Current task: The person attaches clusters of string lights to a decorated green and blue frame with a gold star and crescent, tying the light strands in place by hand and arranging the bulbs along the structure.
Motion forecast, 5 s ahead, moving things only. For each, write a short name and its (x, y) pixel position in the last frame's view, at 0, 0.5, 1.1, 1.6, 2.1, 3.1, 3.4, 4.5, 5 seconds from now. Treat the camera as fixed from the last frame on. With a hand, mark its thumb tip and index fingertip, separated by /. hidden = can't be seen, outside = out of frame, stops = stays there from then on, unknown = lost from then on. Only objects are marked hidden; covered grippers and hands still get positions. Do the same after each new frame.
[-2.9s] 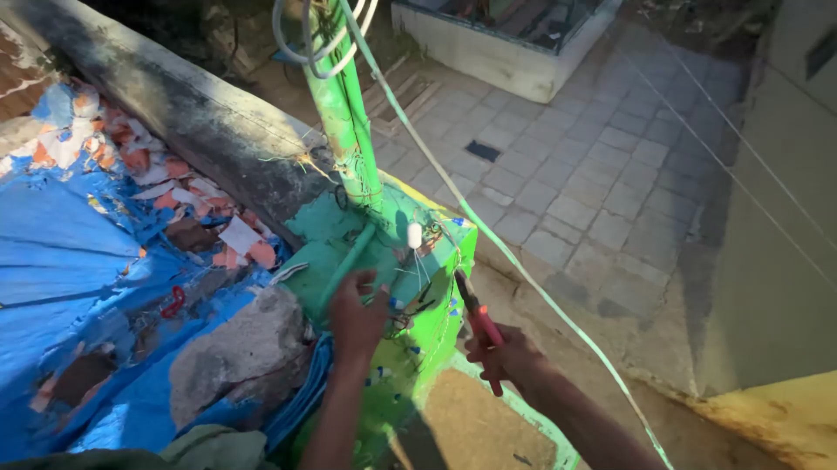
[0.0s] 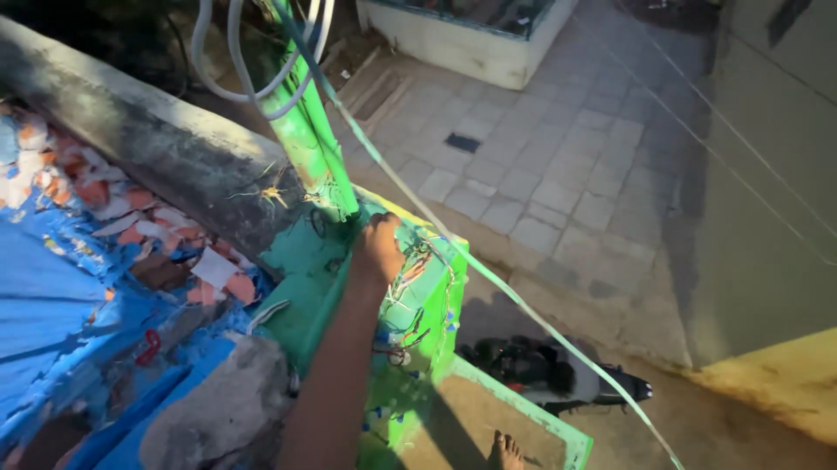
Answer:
bunch of string lights with green, blue and white bulbs: (399, 243) (411, 250) (407, 238) (400, 236) (405, 226) (418, 217) (402, 233) (413, 236) (463, 178)
left hand: (396, 239)/(399, 220) (413, 250)/(409, 226) (410, 248)/(401, 227) (395, 247)/(393, 216) (393, 243)/(392, 205) (406, 208)/(398, 225) (404, 219)/(400, 224) (397, 249)/(395, 242) (401, 253)/(397, 237)

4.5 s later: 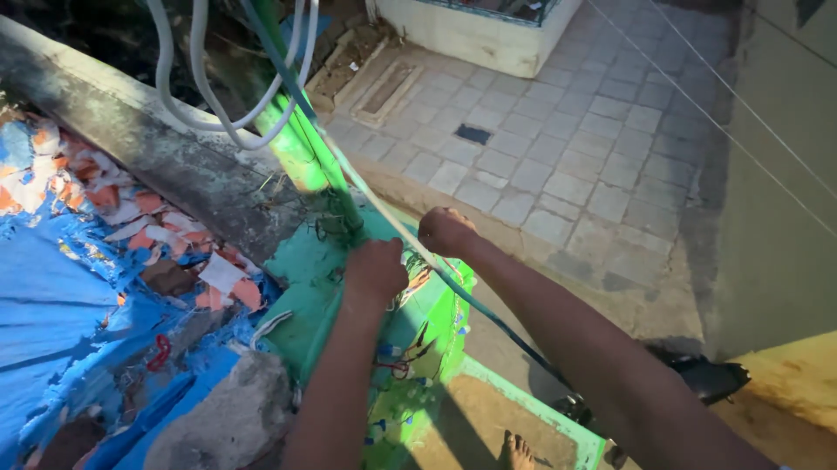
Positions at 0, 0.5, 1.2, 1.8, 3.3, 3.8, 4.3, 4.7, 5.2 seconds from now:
bunch of string lights with green, blue and white bulbs: (413, 251) (465, 193) (499, 424) (460, 337) (541, 402) (518, 452) (478, 441) (469, 438) (445, 441)
left hand: (396, 264)/(394, 256) (400, 269)/(396, 251) (435, 283)/(432, 261) (444, 341)/(445, 361) (486, 353)/(530, 357) (503, 378)/(518, 402) (460, 389)/(466, 422) (448, 392)/(459, 419) (413, 386)/(426, 408)
right hand: (427, 243)/(424, 241) (499, 212)/(495, 214) (487, 415)/(485, 423) (505, 316)/(486, 308) (523, 371)/(487, 340) (530, 355)/(524, 358) (501, 413)/(487, 397) (477, 426)/(458, 408) (462, 432)/(458, 418)

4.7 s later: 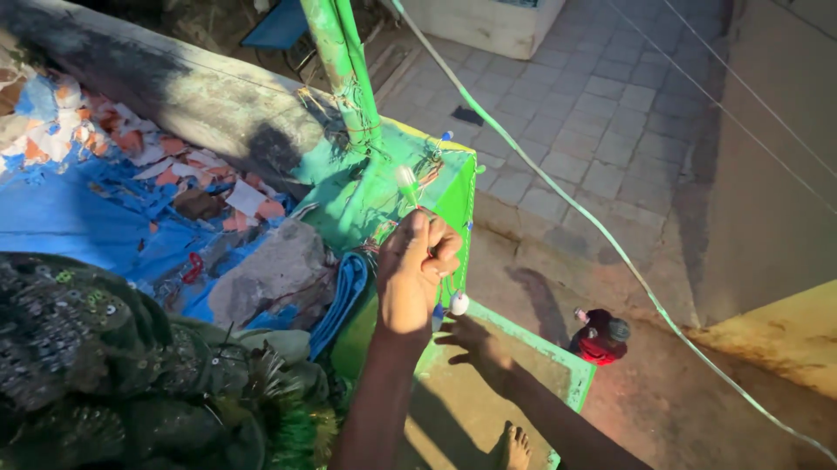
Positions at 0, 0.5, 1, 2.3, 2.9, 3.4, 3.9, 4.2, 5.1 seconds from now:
bunch of string lights with green, blue and white bulbs: (437, 256) (418, 258) (435, 280) (412, 301) (411, 299) (380, 295) (350, 287) (358, 287) (382, 256)
left hand: (420, 219)/(429, 244) (392, 215)/(404, 236) (416, 246)/(429, 262) (391, 267)/(402, 293) (399, 271)/(413, 295) (345, 298)/(368, 316) (305, 249)/(339, 269) (325, 246)/(351, 267) (352, 215)/(378, 235)
right hand: (459, 326)/(443, 319) (449, 346)/(446, 338) (477, 296)/(479, 280) (456, 333)/(445, 310) (493, 314)/(481, 290) (468, 301)/(454, 283) (492, 325)/(474, 308) (486, 347)/(485, 344) (409, 281)/(401, 257)

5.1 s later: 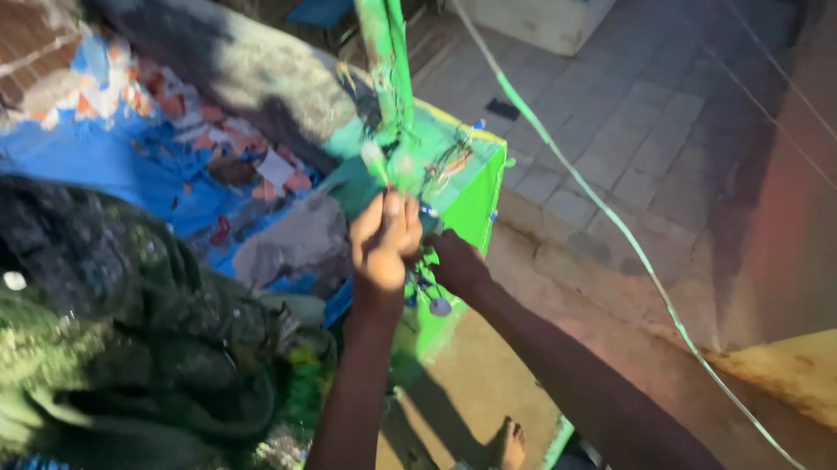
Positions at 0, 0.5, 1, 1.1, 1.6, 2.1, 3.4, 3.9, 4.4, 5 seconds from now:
bunch of string lights with green, blue and white bulbs: (411, 242) (401, 226) (398, 243) (397, 240) (389, 250) (391, 237) (403, 242) (404, 241) (400, 238) (391, 250)
left hand: (393, 197)/(414, 221) (381, 176)/(394, 198) (385, 204)/(383, 230) (395, 208)/(382, 225) (368, 218)/(364, 226) (375, 200)/(371, 202) (400, 210)/(403, 207) (400, 221)/(398, 213) (395, 217)/(391, 205) (392, 210)/(391, 195)
right hand: (430, 269)/(426, 245) (436, 221)/(424, 209) (430, 226)/(434, 221) (424, 222)/(426, 216) (387, 228)/(391, 226) (394, 227)/(403, 219) (410, 218)/(414, 213) (402, 227)/(406, 217) (399, 221)/(410, 215) (394, 225)/(401, 219)

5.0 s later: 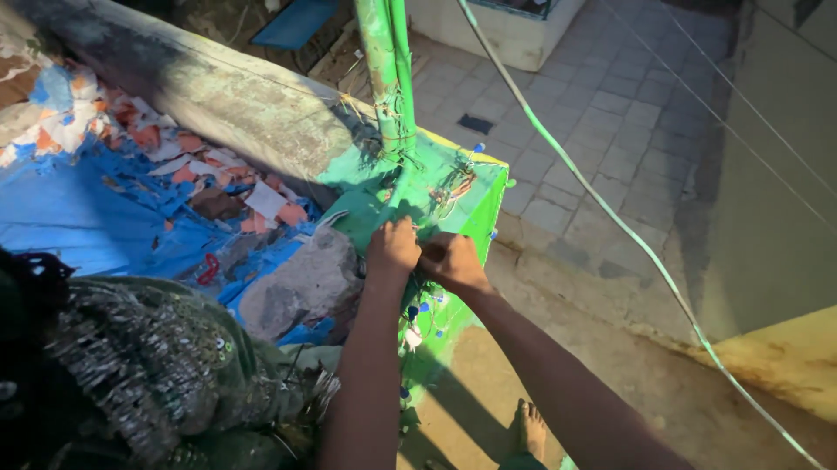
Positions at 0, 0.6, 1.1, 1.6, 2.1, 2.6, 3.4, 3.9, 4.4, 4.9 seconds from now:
bunch of string lights with green, blue and white bulbs: (416, 281) (415, 278) (415, 284) (411, 283) (419, 282) (423, 264) (421, 278) (415, 281) (408, 267) (403, 259)
left hand: (411, 237)/(408, 221) (413, 238)/(407, 217) (409, 243)/(410, 231) (411, 236)/(410, 233) (411, 234)/(408, 231) (412, 211)/(421, 209) (401, 235)/(401, 240) (406, 238)/(397, 243) (397, 235)/(390, 243) (396, 228)/(404, 237)
right hand: (422, 256)/(427, 248) (425, 255)/(427, 249) (426, 257)/(431, 254) (422, 259)/(429, 257) (445, 270)/(448, 268) (434, 255)/(437, 254) (424, 245)/(419, 255) (414, 247)/(424, 246) (405, 251)/(420, 261) (418, 227)/(430, 231)

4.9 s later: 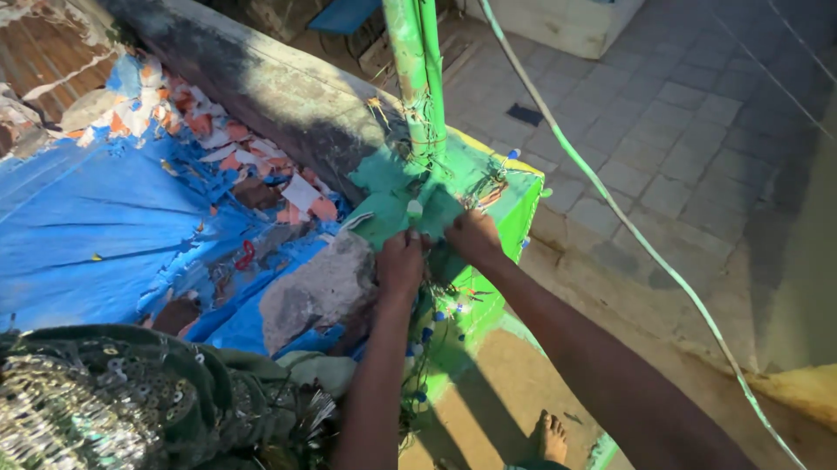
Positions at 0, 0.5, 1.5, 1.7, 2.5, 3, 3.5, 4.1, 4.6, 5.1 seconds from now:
bunch of string lights with green, blue and white bulbs: (424, 264) (437, 273) (530, 269) (571, 329) (499, 334) (533, 342) (527, 332) (534, 340) (548, 337) (546, 349)
left hand: (416, 233)/(425, 243) (430, 251)/(428, 249) (560, 234)/(560, 263) (575, 230)/(581, 272) (505, 258)/(514, 287) (533, 296)/(535, 300) (546, 295)/(550, 317) (548, 301)/(556, 307) (562, 315)/(558, 339) (556, 318)/(557, 338)
right hand: (442, 231)/(455, 237) (422, 228)/(438, 234) (543, 323)/(530, 330) outside/(592, 430) (577, 399)/(572, 383) (552, 349)/(568, 327) (630, 364)/(612, 359) (566, 375)/(556, 349) (586, 362)/(580, 346) (587, 329)/(589, 299)

